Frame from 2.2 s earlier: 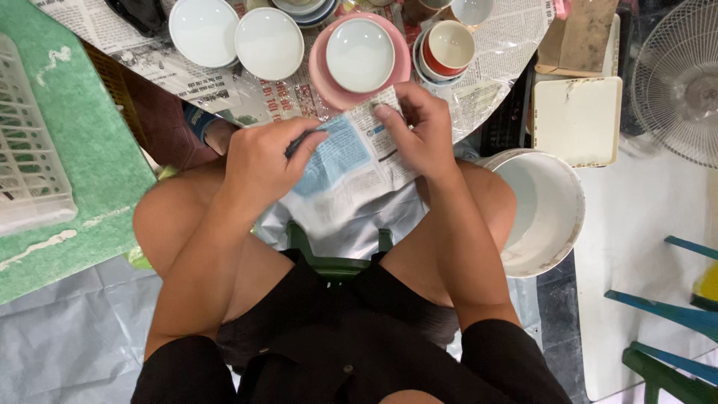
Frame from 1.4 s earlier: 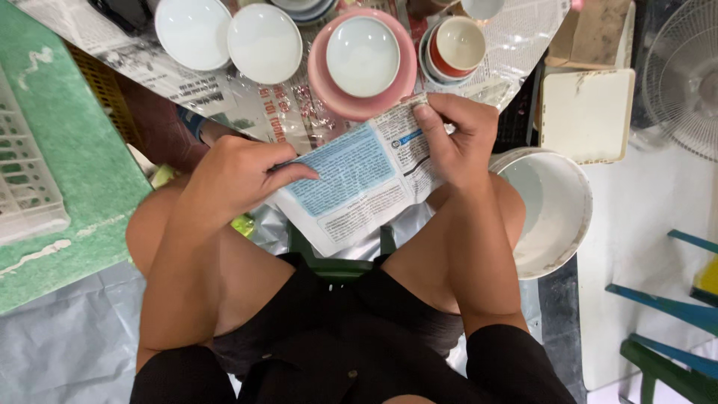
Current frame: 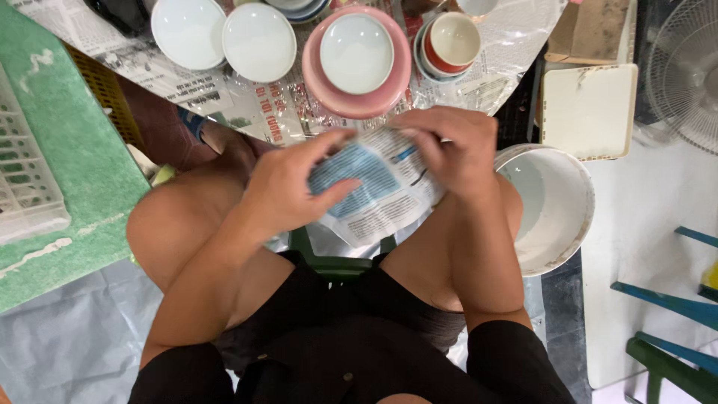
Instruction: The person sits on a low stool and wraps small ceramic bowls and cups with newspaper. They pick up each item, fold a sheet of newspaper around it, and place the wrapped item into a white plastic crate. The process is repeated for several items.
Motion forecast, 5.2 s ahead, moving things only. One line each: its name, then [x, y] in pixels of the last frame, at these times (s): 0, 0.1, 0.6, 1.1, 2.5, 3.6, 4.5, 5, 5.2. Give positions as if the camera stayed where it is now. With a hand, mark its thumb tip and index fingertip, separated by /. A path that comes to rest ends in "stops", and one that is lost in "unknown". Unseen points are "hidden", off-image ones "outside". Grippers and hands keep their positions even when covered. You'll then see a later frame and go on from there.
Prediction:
newspaper sheet with light blue text panel: [370, 185] [360, 194] [332, 155] [342, 120] [344, 159] [372, 172] [376, 176] [362, 171] [343, 117]
left hand: [355, 180]/[348, 133] [358, 170]/[346, 155] [297, 125]/[285, 113] [296, 125]/[296, 103] [282, 147]/[294, 124] [331, 162]/[340, 122] [348, 162]/[327, 162] [348, 185]/[347, 139] [332, 140]/[327, 121]
right hand: [405, 122]/[404, 115] [385, 138]/[387, 117] [401, 94]/[429, 67] [359, 135]/[364, 106] [371, 137]/[377, 105] [410, 110]/[425, 106] [398, 119]/[413, 111] [365, 134]/[381, 112] [394, 146]/[439, 61]

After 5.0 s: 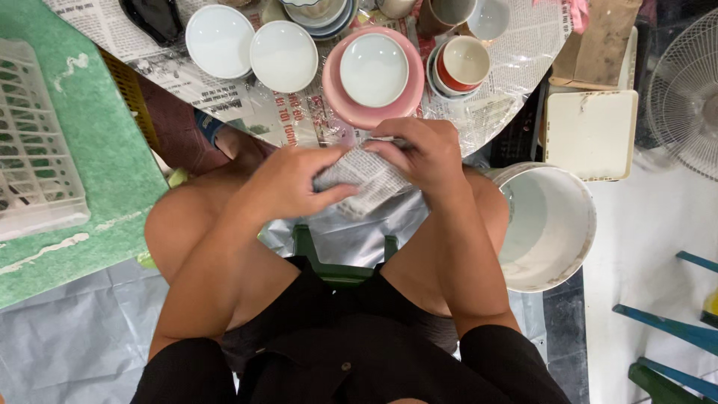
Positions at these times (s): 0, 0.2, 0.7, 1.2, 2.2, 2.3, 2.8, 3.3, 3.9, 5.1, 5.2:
newspaper sheet with light blue text panel: [365, 177] [349, 127] [354, 150] [348, 164] [217, 263] [175, 278] outside outside hidden hidden hidden
left hand: [351, 191]/[351, 147] [337, 148]/[333, 130] [334, 163]/[330, 143] [297, 147]/[325, 157] [181, 282]/[178, 261] [140, 301]/[132, 279] outside outside [226, 155]/[226, 112] [333, 112]/[334, 55] [337, 108]/[325, 49]
right hand: [368, 144]/[384, 124] [397, 153]/[439, 79] [374, 151]/[375, 120] [387, 155]/[370, 127] [265, 232]/[273, 226] [230, 260]/[220, 234] [133, 353]/[83, 302] [128, 366]/[78, 321] [239, 213]/[215, 158] unknown

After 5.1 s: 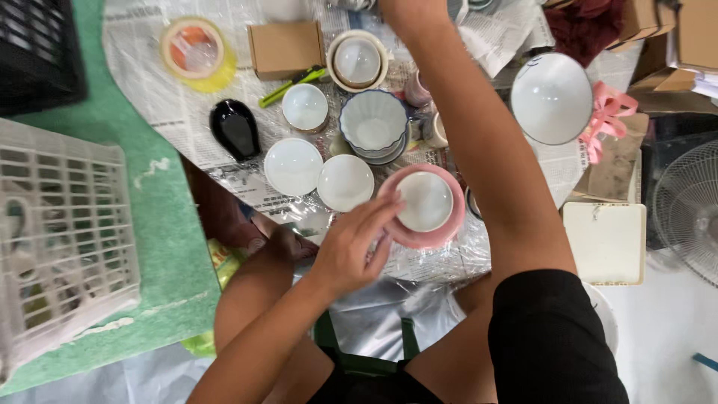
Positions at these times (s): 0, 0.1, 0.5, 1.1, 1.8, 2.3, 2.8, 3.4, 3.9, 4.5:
newspaper sheet with blue headline and photo: hidden [360, 7] [378, 235] [353, 240] [383, 258] [370, 244] [383, 270] [382, 269] [376, 248] [425, 268]
small ceramic cup with blue stripes: hidden hidden hidden [348, 233] [428, 262] [503, 289] [542, 143] [516, 131] [526, 156] [526, 156]
left hand: [385, 237]/[392, 199] [389, 235]/[384, 192] [367, 248]/[359, 187] [315, 216]/[353, 197] [357, 252]/[369, 220] [346, 225]/[364, 209] [364, 224]/[386, 229] [363, 231]/[386, 237] [344, 217]/[375, 214] [386, 272]/[395, 220]

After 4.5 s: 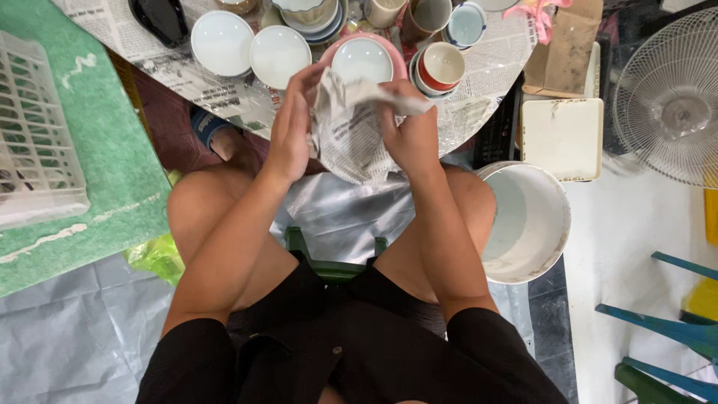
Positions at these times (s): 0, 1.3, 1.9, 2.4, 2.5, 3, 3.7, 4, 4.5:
newspaper sheet with blue headline and photo: [359, 126] [361, 108] [342, 125] [317, 114] [328, 119] [328, 155] [350, 147] [364, 137] [346, 150]
left hand: [310, 109]/[326, 73] [327, 140]/[326, 128] [290, 105]/[290, 95] [264, 93]/[263, 78] [284, 100]/[279, 84] [291, 98]/[293, 90] [295, 93]/[291, 105] [321, 113]/[315, 102] [304, 109]/[304, 97]
right hand: [378, 107]/[376, 93] [424, 93]/[421, 82] [382, 116]/[390, 96] [382, 126]/[399, 96] [378, 129]/[403, 81] [360, 120]/[377, 92] [397, 88]/[396, 96] [422, 76]/[415, 81] [387, 119]/[387, 114]

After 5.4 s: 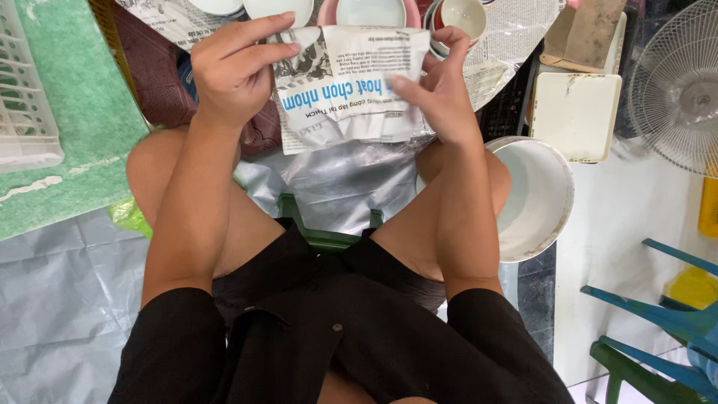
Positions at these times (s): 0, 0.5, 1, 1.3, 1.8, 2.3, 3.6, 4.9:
newspaper sheet with blue headline and photo: [353, 88] [354, 62] [347, 73] [347, 84] [345, 122] [358, 104] [370, 96] [386, 94]
left hand: [270, 41]/[292, 43] [252, 18]/[257, 0] [293, 43]/[291, 20] [300, 62]/[296, 37] [337, 84]/[333, 76] [328, 84]/[312, 77] [298, 40]/[292, 2] [343, 78]/[314, 80]
right hand: [401, 67]/[434, 28] [404, 57]/outside [386, 75]/[433, 7] [401, 54]/[405, 38] [375, 86]/[384, 58] [421, 51]/[416, 48] [452, 51]/[442, 50] [449, 40]/[446, 30]

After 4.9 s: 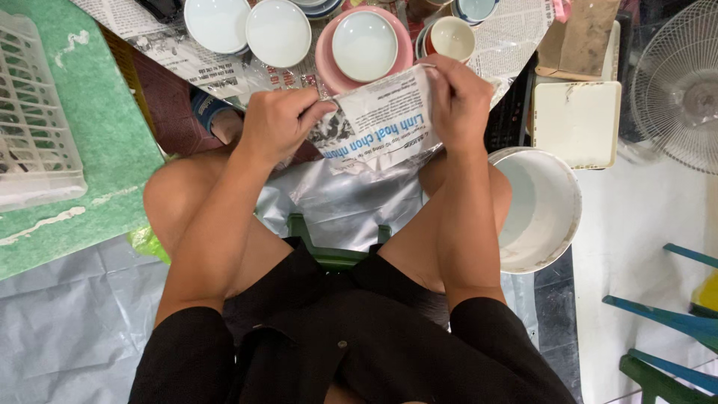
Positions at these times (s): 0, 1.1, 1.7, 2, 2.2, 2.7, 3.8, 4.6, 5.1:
newspaper sheet with blue headline and photo: [376, 121] [361, 129] [345, 86] [350, 88] [362, 122] [353, 109] [377, 93] [369, 127] [354, 91]
left hand: [334, 109]/[307, 112] [341, 106]/[327, 108] [309, 73]/[306, 82] [316, 88]/[317, 80] [301, 102]/[319, 97] [299, 87]/[308, 69] [281, 62]/[283, 52] [353, 115]/[336, 114] [336, 88]/[335, 74]
right hand: [432, 67]/[428, 59] [384, 111]/[389, 90] [368, 101]/[363, 90] [379, 93]/[376, 81] [384, 98]/[388, 89] [369, 100]/[376, 77] [413, 68]/[407, 67] [391, 88]/[389, 84] [369, 96]/[374, 79]

